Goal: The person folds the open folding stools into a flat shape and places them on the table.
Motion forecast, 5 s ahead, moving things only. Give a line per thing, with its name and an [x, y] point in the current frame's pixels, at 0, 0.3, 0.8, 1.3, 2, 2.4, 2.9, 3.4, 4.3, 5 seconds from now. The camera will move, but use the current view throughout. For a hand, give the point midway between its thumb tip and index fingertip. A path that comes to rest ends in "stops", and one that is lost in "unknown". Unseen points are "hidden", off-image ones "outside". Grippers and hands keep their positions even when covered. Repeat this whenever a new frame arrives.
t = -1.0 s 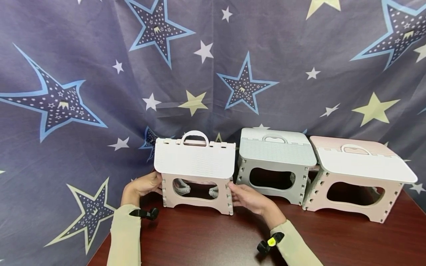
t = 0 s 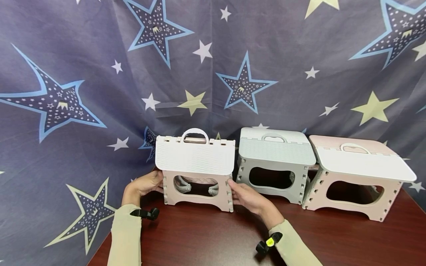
right hand: [219, 185] [219, 185] [219, 184] [220, 184] [222, 182] stops

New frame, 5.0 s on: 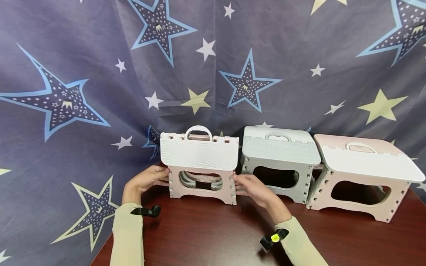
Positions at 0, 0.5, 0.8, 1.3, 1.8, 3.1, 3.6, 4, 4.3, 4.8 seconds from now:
right hand: [226, 178] [226, 178] [227, 176] [223, 175] [222, 175] [224, 170] stops

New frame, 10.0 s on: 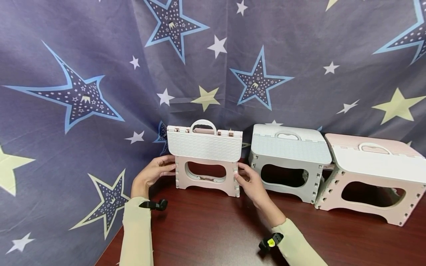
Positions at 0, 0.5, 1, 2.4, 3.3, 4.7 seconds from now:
small pink folding stool with white seat: [206, 160] [206, 159] [206, 156] [204, 160] [202, 169] [201, 177]
left hand: [173, 162] [174, 162] [173, 158] [171, 160] [172, 168] [167, 173]
right hand: [229, 169] [229, 169] [230, 165] [226, 165] [223, 175] [220, 182]

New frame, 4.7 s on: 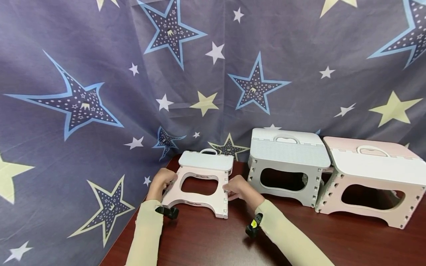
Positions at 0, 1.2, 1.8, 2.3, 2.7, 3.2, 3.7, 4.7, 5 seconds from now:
left hand: [167, 178] [170, 177] [171, 175] [172, 176] [184, 156] [230, 143] [242, 149] [246, 159] [244, 158]
right hand: [220, 186] [217, 187] [217, 188] [220, 178] [237, 162] [296, 148] [312, 162] [309, 165] [305, 164]

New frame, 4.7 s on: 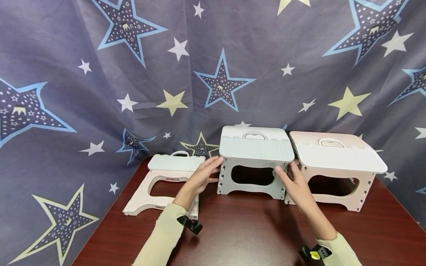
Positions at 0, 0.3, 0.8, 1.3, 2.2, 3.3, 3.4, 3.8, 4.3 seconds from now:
pale blue-grey folding stool: [255, 159] [251, 159] [246, 159] stops
left hand: [217, 158] [215, 157] [209, 157] [207, 158] [206, 163] [207, 165] stops
right hand: [276, 160] [272, 160] [267, 161] [267, 162] [265, 165] [266, 169] stops

